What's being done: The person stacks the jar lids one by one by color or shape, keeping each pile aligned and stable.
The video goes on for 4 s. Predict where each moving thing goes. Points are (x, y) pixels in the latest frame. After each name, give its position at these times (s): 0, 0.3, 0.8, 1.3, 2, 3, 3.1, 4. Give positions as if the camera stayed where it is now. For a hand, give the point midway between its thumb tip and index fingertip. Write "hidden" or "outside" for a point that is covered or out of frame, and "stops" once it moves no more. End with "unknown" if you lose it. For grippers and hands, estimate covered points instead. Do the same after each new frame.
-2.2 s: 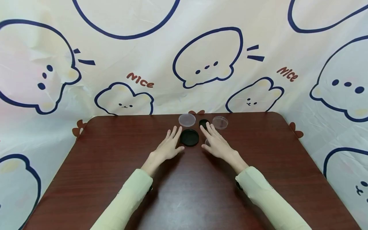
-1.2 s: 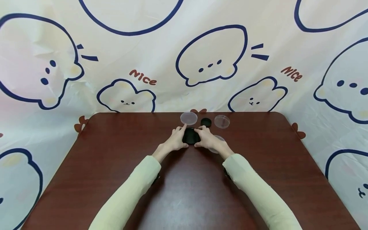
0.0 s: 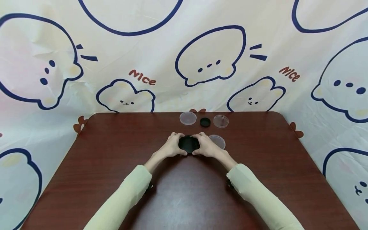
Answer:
large black lid: (189, 144) (189, 150) (192, 159) (192, 163) stops
left hand: (182, 144) (182, 150) (185, 159) (186, 163) (185, 164) (183, 163) (183, 163) (182, 157)
right hand: (188, 144) (190, 150) (193, 159) (195, 163) (196, 163) (196, 162) stops

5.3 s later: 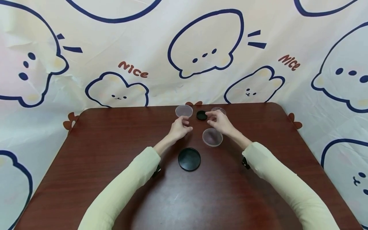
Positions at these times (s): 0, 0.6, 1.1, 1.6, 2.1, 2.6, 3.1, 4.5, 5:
small black lid: (202, 115) (202, 115) (202, 115) (201, 116) (201, 117) (200, 117) (198, 116) (194, 125) (192, 133)
left hand: (186, 123) (193, 116) (196, 115) (197, 117) (196, 117) (196, 117) (193, 116) (189, 125) (186, 133)
right hand: (202, 118) (202, 113) (201, 114) (200, 116) (199, 116) (199, 117) (197, 116) (193, 125) (191, 133)

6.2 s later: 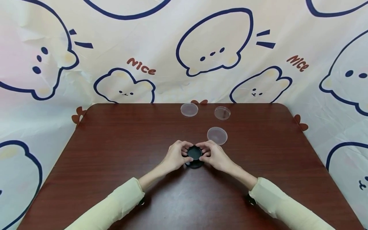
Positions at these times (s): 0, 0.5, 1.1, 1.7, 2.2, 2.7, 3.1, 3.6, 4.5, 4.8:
left hand: (189, 154) (188, 156) (188, 156) (188, 156) (188, 158) (187, 155) (187, 150) (194, 139) (209, 134) (208, 135)
right hand: (194, 153) (194, 155) (193, 156) (193, 157) (193, 157) (193, 155) (194, 151) (209, 140) (218, 135) (217, 136)

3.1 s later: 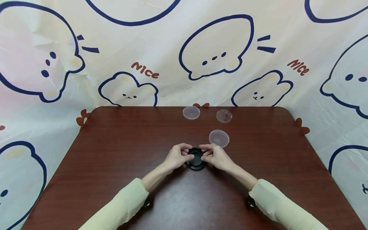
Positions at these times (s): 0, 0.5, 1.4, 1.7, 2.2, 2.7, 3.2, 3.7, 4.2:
large frosted plastic lid: (219, 139) (219, 139) (219, 138) (218, 138) (215, 136) (206, 133) (197, 129) (193, 129) (193, 130)
left hand: (189, 152) (196, 141) (211, 136) (210, 137) (208, 135) (199, 132) (189, 129) (185, 129) (185, 130)
right hand: (196, 153) (211, 142) (220, 137) (219, 138) (217, 136) (207, 133) (198, 129) (194, 129) (194, 130)

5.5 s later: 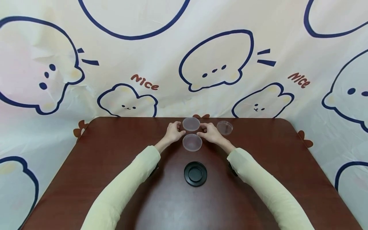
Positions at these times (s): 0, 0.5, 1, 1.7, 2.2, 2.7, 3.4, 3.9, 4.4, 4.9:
medium frosted plastic lid: (191, 124) (191, 124) (191, 124) (191, 124) (192, 126) (192, 131) (192, 139) stops
left hand: (180, 127) (182, 124) (184, 124) (184, 125) (184, 127) (184, 131) (185, 139) (185, 141) (185, 141) (185, 135)
right hand: (194, 129) (191, 124) (191, 125) (191, 124) (192, 126) (192, 130) (193, 138) (194, 141) (194, 141) (199, 137)

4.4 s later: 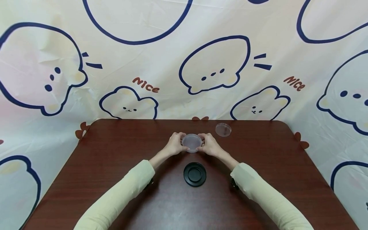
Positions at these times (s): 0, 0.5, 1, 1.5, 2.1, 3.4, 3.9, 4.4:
clear transparent plastic lid: (223, 130) (223, 130) (223, 130) (223, 130) (223, 129) (218, 131) (211, 132) (199, 135)
left hand: (184, 142) (184, 136) (195, 129) (208, 130) (215, 128) (212, 130) (204, 132) (194, 134)
right hand: (194, 142) (199, 138) (213, 131) (223, 127) (223, 128) (216, 131) (210, 132) (199, 134)

